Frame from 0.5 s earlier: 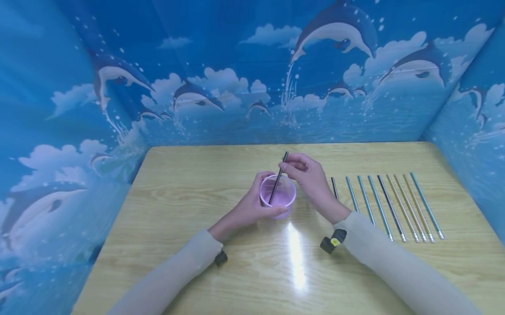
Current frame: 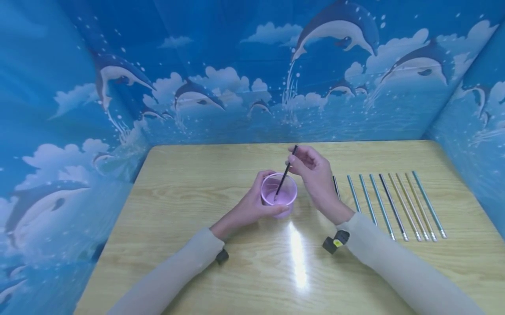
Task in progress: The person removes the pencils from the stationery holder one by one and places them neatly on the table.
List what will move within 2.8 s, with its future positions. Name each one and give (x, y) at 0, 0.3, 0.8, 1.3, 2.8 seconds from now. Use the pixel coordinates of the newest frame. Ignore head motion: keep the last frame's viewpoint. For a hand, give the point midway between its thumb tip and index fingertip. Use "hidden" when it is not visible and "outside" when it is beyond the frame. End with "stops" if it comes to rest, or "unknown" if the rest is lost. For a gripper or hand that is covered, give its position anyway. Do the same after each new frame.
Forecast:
black pencil with silver end: (286, 172) (294, 167) (317, 154) (346, 162) (438, 194)
right hand: (289, 153) (298, 146) (328, 133) (361, 135) (430, 157)

